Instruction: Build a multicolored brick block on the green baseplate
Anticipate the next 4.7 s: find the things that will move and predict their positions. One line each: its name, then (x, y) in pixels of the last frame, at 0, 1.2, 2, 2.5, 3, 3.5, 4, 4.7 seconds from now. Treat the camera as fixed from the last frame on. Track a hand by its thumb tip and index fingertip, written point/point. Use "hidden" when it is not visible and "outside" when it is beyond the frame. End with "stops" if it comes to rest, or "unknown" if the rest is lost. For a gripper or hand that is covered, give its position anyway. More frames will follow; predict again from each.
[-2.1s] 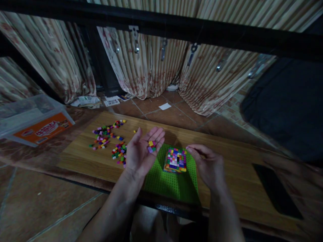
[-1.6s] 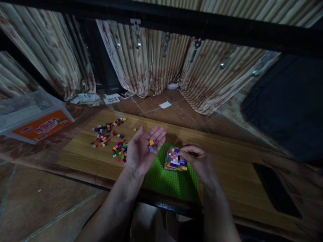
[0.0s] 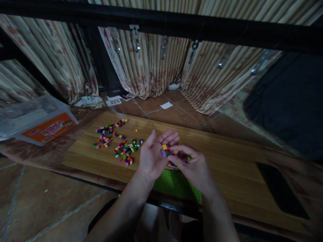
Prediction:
yellow brick: (165, 147) hidden hidden (158, 150) stops
light purple brick: (164, 153) (180, 141) (182, 151) (199, 142) (191, 144) (184, 146) hidden hidden
left hand: (155, 130)/(172, 131) (182, 144)/(181, 149) (183, 149)/(178, 157) (170, 141)/(168, 146) stops
right hand: (170, 158)/(169, 153) (183, 145)/(184, 138) (178, 156)/(176, 152) (201, 143)/(198, 138) (200, 144)/(200, 141) (188, 150)/(184, 148) (186, 153)/(183, 149) (183, 151)/(182, 145)

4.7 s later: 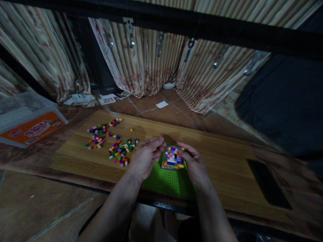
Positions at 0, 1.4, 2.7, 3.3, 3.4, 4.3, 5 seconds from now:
left hand: (166, 140)/(164, 146) (181, 149)/(181, 156) (173, 143)/(170, 149) (172, 142)/(168, 150) (172, 142)/(169, 150) (175, 144)/(171, 150) (179, 144)/(174, 155)
right hand: (178, 151)/(178, 144) (181, 157)/(180, 151) (184, 153)/(186, 150) (185, 152)/(186, 148) (185, 151)/(186, 149) (182, 150)/(183, 147) (175, 152)/(174, 146)

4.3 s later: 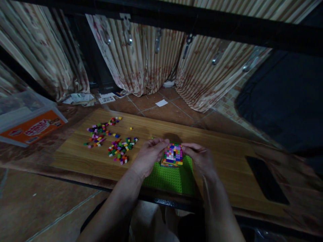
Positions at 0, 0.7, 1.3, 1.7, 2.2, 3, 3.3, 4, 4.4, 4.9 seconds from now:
green brick: hidden (173, 145) (181, 142) (183, 149) (181, 149) hidden hidden hidden hidden hidden
magenta brick: hidden hidden hidden hidden hidden hidden hidden hidden (166, 148) (176, 146)
left hand: (173, 141)/(169, 148) (177, 141)/(172, 153) (173, 140)/(175, 148) (169, 139)/(171, 146) (169, 138)/(171, 146) (171, 141)/(171, 147) (173, 140)/(171, 148) (160, 132)/(171, 138) (152, 129)/(172, 133) (150, 129)/(163, 132)
right hand: (181, 148)/(182, 145) (174, 150)/(172, 144) (183, 145)/(182, 141) (185, 152)/(183, 150) (179, 151)/(182, 150) (181, 151)/(181, 147) (181, 151)/(181, 147) (199, 141)/(198, 141) (169, 154)/(166, 149) (177, 148)/(173, 143)

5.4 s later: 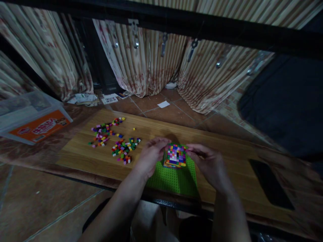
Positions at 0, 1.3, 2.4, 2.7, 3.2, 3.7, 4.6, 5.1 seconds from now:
yellow brick: hidden hidden (166, 150) (169, 150) (186, 147) hidden hidden hidden
left hand: (170, 142)/(172, 143) (181, 155)/(188, 155) (160, 130)/(176, 135) (157, 129)/(177, 132) (167, 139)/(166, 137) (173, 147)/(174, 142) (178, 149)/(179, 146) (179, 144)/(179, 144)
right hand: (188, 152)/(186, 147) (182, 149)/(182, 143) (195, 142)/(193, 141) (169, 153)/(167, 150) (189, 149)/(187, 148) (180, 150)/(179, 150) (178, 151)/(180, 146) (197, 143)/(194, 144)

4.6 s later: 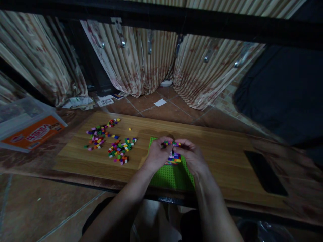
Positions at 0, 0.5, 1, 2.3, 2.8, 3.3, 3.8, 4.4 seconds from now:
small yellow brick: (130, 129) (130, 129) (130, 129) hidden (168, 143) (172, 146) stops
left hand: (173, 146)/(174, 143) (173, 141)/(174, 141) (176, 145)/(175, 142) (131, 130)/(135, 131) (168, 146)/(172, 143) (170, 147)/(173, 145) (173, 149)/(172, 145) (172, 145)/(171, 141)
right hand: (173, 148)/(175, 143) (191, 139)/(188, 141) (179, 144)/(177, 144) (186, 140)/(185, 140) (188, 139)/(185, 139) (187, 138)/(185, 138) (187, 139)/(185, 139) (182, 141)/(180, 140)

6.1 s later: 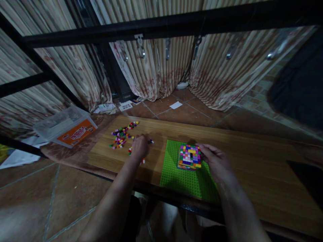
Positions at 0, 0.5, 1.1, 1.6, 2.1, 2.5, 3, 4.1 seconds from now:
white brick: (152, 142) (158, 138) (197, 146) (205, 146) (216, 141) (215, 141) (214, 142) (211, 143)
dark purple brick: (150, 141) (156, 138) (191, 146) (190, 145) (190, 147) stops
left hand: (151, 144)/(152, 141) (155, 140)/(156, 140) (191, 150)/(192, 146) (191, 147)/(189, 147) (187, 152)/(190, 151) (185, 152)/(190, 148) (184, 149)/(189, 144) (191, 149)/(191, 145)
right hand: (199, 145)/(197, 145) (202, 143)/(200, 143) (194, 150)/(194, 146) (204, 145)/(205, 143) (214, 141)/(214, 140) (214, 141)/(214, 141) (212, 142)/(213, 141) (210, 142)/(208, 140)

